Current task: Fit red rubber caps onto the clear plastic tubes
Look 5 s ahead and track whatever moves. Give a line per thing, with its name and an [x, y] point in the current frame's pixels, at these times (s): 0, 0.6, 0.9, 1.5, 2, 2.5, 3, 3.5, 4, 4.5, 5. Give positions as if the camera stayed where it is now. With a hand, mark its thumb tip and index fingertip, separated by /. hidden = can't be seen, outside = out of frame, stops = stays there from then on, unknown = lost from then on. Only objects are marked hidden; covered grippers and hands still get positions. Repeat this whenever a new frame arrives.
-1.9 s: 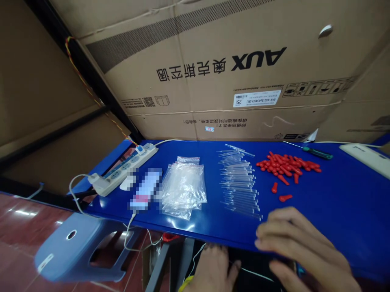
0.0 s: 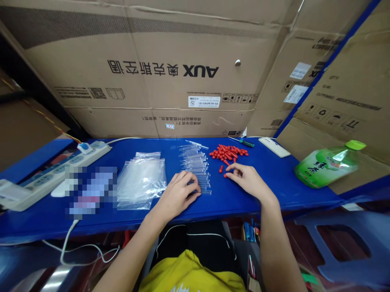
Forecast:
red rubber cap: [226, 175] [229, 176] [228, 174] [206, 177] [205, 178] [208, 128] [202, 138] [203, 140] stops
clear plastic tube: hidden [200, 191] [201, 187] [196, 178] [195, 178] [199, 127] [196, 139] [197, 141] [195, 142] stops
left hand: [199, 192]/[199, 192] [200, 191]/[198, 192] [195, 184]/[197, 184] [193, 181]/[195, 179] [195, 182]/[195, 182] [201, 127]/[197, 134] [199, 140]/[198, 143] [199, 142]/[198, 145] [196, 142]/[193, 148] [198, 145]/[194, 151] [196, 145]/[194, 146]
right hand: [227, 173]/[227, 173] [226, 179]/[230, 177] [232, 180]/[228, 176] [207, 180]/[205, 178] [202, 180]/[202, 180] [205, 126]/[205, 127] [202, 137]/[201, 137] [200, 141]/[200, 139] [203, 141]/[202, 138] stops

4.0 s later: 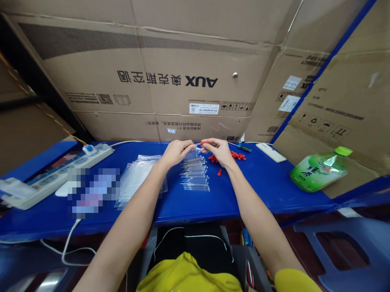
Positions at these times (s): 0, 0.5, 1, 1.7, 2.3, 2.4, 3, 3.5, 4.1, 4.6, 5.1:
red rubber cap: [204, 145] [203, 147] [201, 146] [201, 147] [202, 147] [202, 147] [201, 146] [201, 147] [201, 146] [204, 167] [205, 195]
clear plastic tube: [195, 146] [195, 148] [194, 147] [193, 148] [194, 148] [194, 147] [193, 147] [194, 147] [194, 148] [194, 170] [192, 192]
left hand: [196, 146]/[193, 151] [197, 149]/[193, 155] [196, 148]/[194, 150] [195, 146]/[193, 154] [196, 146]/[194, 154] [195, 146]/[194, 154] [195, 146]/[194, 153] [195, 146]/[194, 153] [196, 145]/[197, 153] [200, 157]/[198, 158] [201, 186]/[201, 184]
right hand: [202, 145]/[201, 142] [202, 148]/[200, 145] [204, 147]/[203, 144] [203, 148]/[201, 145] [201, 148]/[200, 146] [202, 148]/[200, 145] [203, 146]/[202, 144] [202, 147]/[200, 145] [202, 146]/[200, 145] [203, 170]/[207, 168] [205, 194]/[206, 197]

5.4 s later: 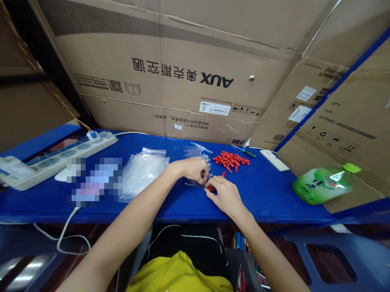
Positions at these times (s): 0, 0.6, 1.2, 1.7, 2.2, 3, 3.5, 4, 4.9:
red rubber cap: [223, 174] [222, 167] [221, 161] [207, 142] [208, 142] [207, 146] [208, 146] [206, 149] [209, 147]
clear plastic tube: hidden [199, 151] [201, 148] [200, 141] [202, 143] [201, 146] [201, 146] [199, 150] [202, 147]
left hand: [201, 183]/[204, 183] [199, 155]/[199, 157] [204, 150]/[202, 153] [200, 142]/[199, 147] [202, 145]/[201, 150] [202, 148]/[204, 151] [203, 148]/[206, 148] [202, 150]/[205, 151] [203, 147]/[202, 154]
right hand: [207, 189]/[208, 190] [214, 176]/[215, 175] [220, 166]/[218, 160] [205, 142]/[205, 140] [206, 143]/[207, 142] [205, 148]/[205, 146] [206, 147]/[207, 145] [204, 150]/[205, 148] [208, 147]/[206, 145]

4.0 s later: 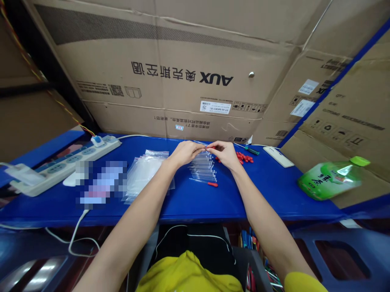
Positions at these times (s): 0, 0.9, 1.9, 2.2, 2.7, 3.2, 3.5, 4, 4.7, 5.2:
red rubber cap: [208, 148] [211, 147] [213, 146] [212, 147] [212, 146] [210, 146] [213, 146] [212, 147] [210, 166] [206, 187]
clear plastic tube: [202, 149] [204, 146] [204, 146] [205, 146] [204, 146] [203, 146] [204, 146] [205, 147] [202, 166] [196, 181]
left hand: [205, 150]/[207, 150] [205, 147]/[204, 154] [204, 145]/[202, 152] [205, 145]/[203, 153] [205, 146]/[204, 154] [206, 146]/[204, 150] [206, 145]/[205, 149] [206, 145]/[207, 149] [204, 146]/[200, 154] [206, 151]/[202, 156]
right hand: [207, 150]/[208, 148] [210, 147]/[208, 145] [212, 147]/[211, 144] [211, 149]/[210, 145] [210, 149]/[208, 146] [209, 149]/[207, 144] [212, 148]/[211, 146] [212, 149]/[210, 146] [210, 168]/[211, 167] [205, 191]/[211, 186]

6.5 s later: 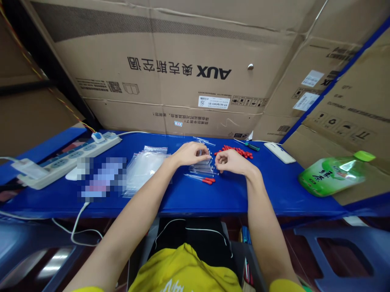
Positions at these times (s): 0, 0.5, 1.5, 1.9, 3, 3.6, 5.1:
red rubber cap: hidden hidden [229, 163] [230, 160] [212, 144] [214, 143] [212, 147]
left hand: [211, 158]/[208, 157] [213, 169]/[209, 166] [207, 148]/[206, 152] [205, 146]/[204, 148] [208, 142]/[206, 149] [208, 144]/[207, 150] [207, 146]/[206, 148]
right hand: [218, 169]/[217, 168] [222, 179]/[221, 178] [228, 165]/[231, 163] [229, 163]/[229, 162] [211, 144]/[213, 142] [212, 143]/[214, 141] [212, 147]/[212, 146]

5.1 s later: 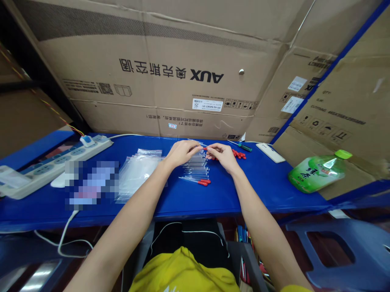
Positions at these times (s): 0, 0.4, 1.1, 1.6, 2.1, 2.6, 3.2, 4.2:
red rubber cap: [207, 148] [207, 149] [206, 149] [207, 147] [206, 148] [205, 148] [205, 147] [209, 157]
clear plastic tube: [200, 148] [200, 147] [200, 148] [200, 146] [199, 147] [199, 148] [198, 147] [198, 157]
left hand: [202, 148]/[201, 150] [200, 146]/[193, 156] [201, 146]/[194, 157] [200, 144]/[197, 153] [200, 145]/[195, 155] [200, 146]/[196, 155] [200, 147]/[200, 152] [192, 138]/[194, 147]
right hand: [207, 149]/[207, 148] [207, 149]/[207, 147] [205, 150]/[205, 148] [209, 147]/[208, 144] [207, 148]/[207, 147] [206, 149]/[206, 148] [207, 148]/[206, 146] [205, 159]/[206, 158]

